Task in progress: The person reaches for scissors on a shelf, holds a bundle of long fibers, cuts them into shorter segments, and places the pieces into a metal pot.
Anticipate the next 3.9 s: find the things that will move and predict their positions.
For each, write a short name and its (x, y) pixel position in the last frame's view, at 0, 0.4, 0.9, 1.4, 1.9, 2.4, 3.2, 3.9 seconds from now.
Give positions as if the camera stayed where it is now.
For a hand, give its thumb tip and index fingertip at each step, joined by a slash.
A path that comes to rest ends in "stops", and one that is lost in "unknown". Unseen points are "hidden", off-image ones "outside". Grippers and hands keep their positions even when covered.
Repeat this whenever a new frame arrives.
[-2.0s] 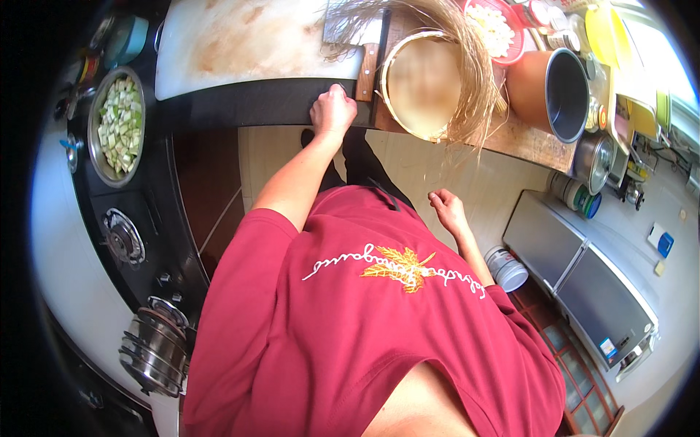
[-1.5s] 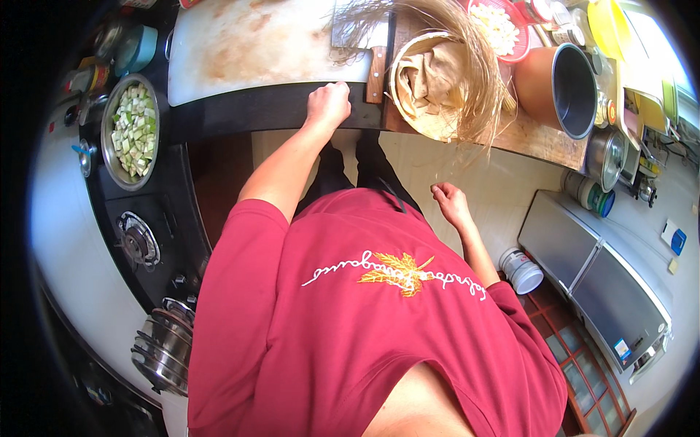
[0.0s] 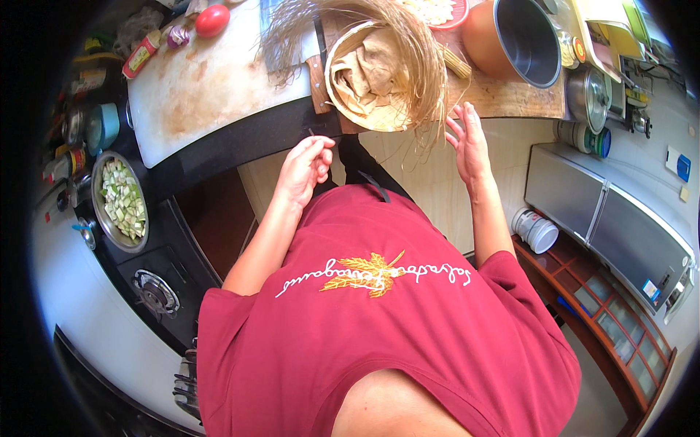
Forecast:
bundle of long brown dried noodles: (394, 17) (394, 17) (383, 10) (373, 4) outside outside (224, 9) (165, 49)
woven basket of tofu skins: (377, 76) (377, 76) (377, 76) (377, 76) (377, 76) (377, 76) (384, 77) outside
left hand: (321, 141)/(330, 143) (354, 110)/(362, 110) (377, 79)/(379, 84) (391, 51)/(405, 52) (408, 45)/(415, 28) (370, 45)/(376, 32) (231, 46)/(254, 24) (172, 125)/(190, 84)
right hand: (469, 109)/(466, 106) (426, 86)/(459, 78) (408, 78)/(427, 58) (423, 73)/(420, 59) (390, 73)/(399, 44) (347, 87)/(369, 39) (430, 101)/(434, 100) (458, 21)/(451, 26)

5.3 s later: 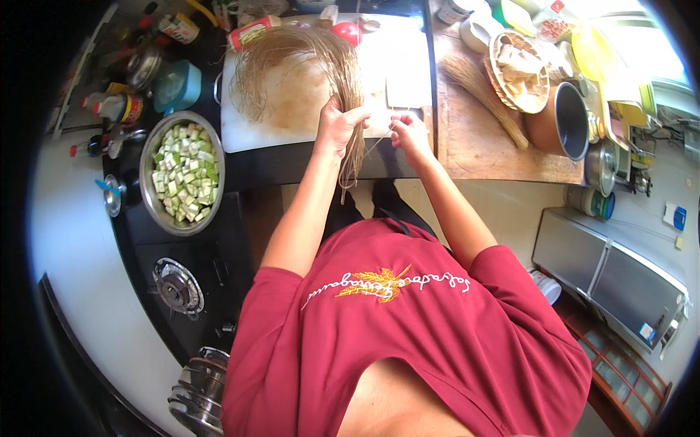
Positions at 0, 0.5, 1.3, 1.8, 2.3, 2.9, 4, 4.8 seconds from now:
bundle of long brown dried noodles: (326, 46) (339, 58) (336, 56) (340, 57) (326, 65) (325, 62) (334, 69) (353, 65)
left hand: (370, 108)/(365, 101) (388, 120)/(383, 115) (385, 127)/(383, 119) (383, 128)/(381, 120) (364, 160)/(360, 151) (366, 149)/(361, 137) (380, 136)/(380, 129) (395, 106)/(388, 102)
right hand: (390, 122)/(390, 120) (403, 131)/(394, 127) (400, 146)/(395, 130) (383, 155)/(380, 145) (368, 86)/(369, 93) (408, 86)/(405, 91) (431, 67)/(424, 70) (392, 154)/(399, 141)

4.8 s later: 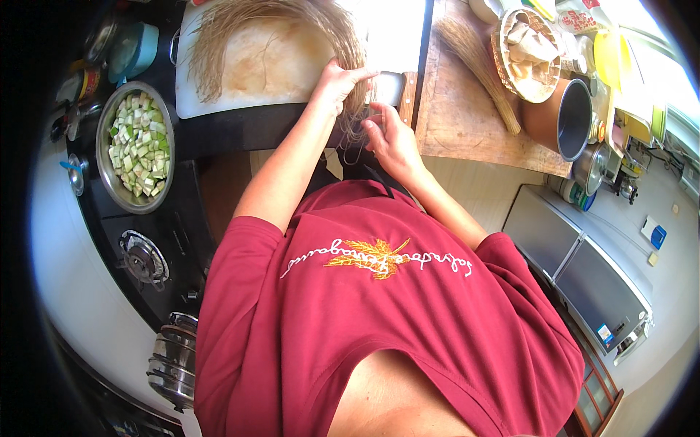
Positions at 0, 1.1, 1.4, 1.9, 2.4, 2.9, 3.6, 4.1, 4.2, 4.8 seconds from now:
left hand: (374, 69)/(368, 63) (366, 68)/(371, 62) (364, 69)/(367, 60) (359, 70)/(354, 58) (350, 72)/(358, 71) (360, 69)/(366, 67) (365, 82)/(367, 75) (359, 79)/(363, 65) (356, 80)/(364, 66) (370, 83)/(370, 81)
right hand: (363, 126)/(373, 109) (401, 111)/(363, 119) (395, 98)/(358, 104) (371, 89)/(352, 91) (365, 90)/(359, 91) (383, 130)/(356, 146) (385, 95)/(358, 107) (373, 79)/(360, 78) (370, 84)/(364, 80) (370, 112)/(384, 98)

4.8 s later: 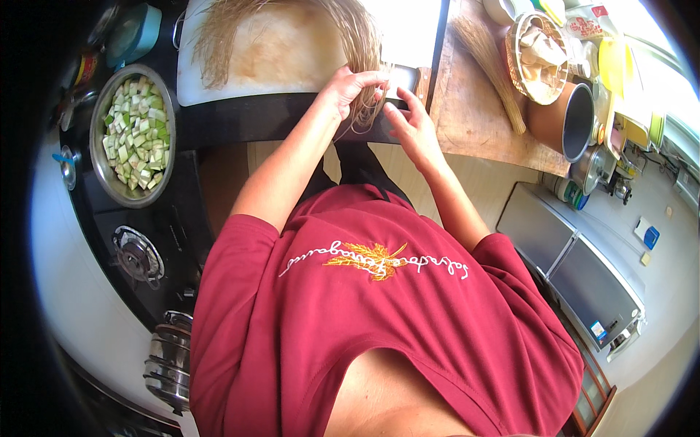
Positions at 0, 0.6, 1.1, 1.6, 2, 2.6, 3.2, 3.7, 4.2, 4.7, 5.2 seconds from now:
bundle of long brown dried noodles: (346, 13) (351, 16) (339, 7) (319, 11) (291, 19) (282, 21) outside outside outside outside (330, 1)
left hand: (386, 77)/(385, 75) (389, 75)/(387, 73) (383, 77)/(383, 73) (351, 116)/(354, 103) (324, 142)/(338, 120) (336, 143)/(333, 132) (336, 119)/(335, 113) (333, 116)/(330, 116) (333, 122)/(348, 99) (322, 122)/(321, 121) (340, 109)/(338, 102)
right hand: (386, 106)/(397, 92) (338, 141)/(333, 148) (370, 121)/(364, 131) (329, 151)/(351, 155) (391, 69)/(356, 77) (320, 15)/(318, 35) outside unknown

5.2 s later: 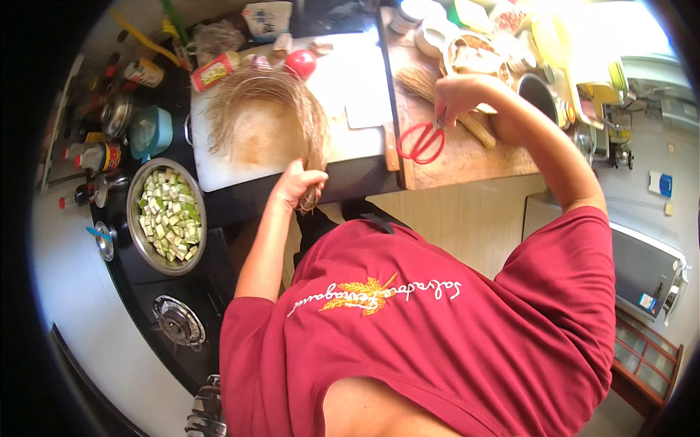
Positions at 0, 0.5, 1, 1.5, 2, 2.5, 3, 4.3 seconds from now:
bundle of long brown dried noodles: (293, 93) (303, 103) (317, 106) (337, 102) (343, 87) (331, 88) (321, 89) (314, 94)
red-handled scissors: (428, 135) (432, 135) (428, 131) (432, 133) (435, 165) (419, 174) (401, 160) (398, 143)
left hand: (326, 174)/(323, 170) (326, 158)/(325, 152) (348, 180)/(345, 170) (366, 176)/(363, 172) (375, 158)/(370, 155) (363, 169)/(361, 161) (346, 174)/(354, 161) (350, 166)/(347, 160)
right hand: (452, 122)/(444, 118) (425, 118)/(428, 116) (421, 146)/(434, 127) (423, 150)/(438, 132) (427, 173)/(425, 174) (416, 182)/(417, 186) (397, 164)/(400, 171) (380, 149)/(401, 157)

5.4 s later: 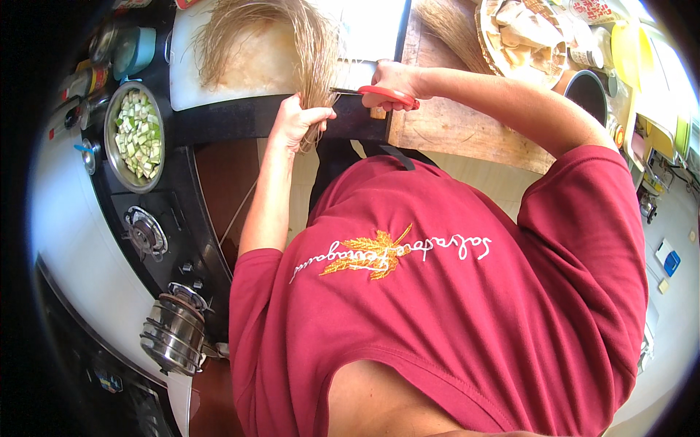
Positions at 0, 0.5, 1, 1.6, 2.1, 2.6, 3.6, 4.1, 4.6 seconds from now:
red-handled scissors: (372, 94) (366, 94) (388, 79) (385, 78) (377, 72) (363, 77) (355, 80) (363, 82) (355, 81)
right hand: (371, 104)/(385, 107) (363, 105)/(380, 107) (382, 91)/(391, 98) (382, 92)/(394, 97) (371, 84)/(388, 88) (358, 90)/(375, 92) (354, 92)/(370, 94) (361, 90)/(376, 91) (356, 94)/(369, 94)

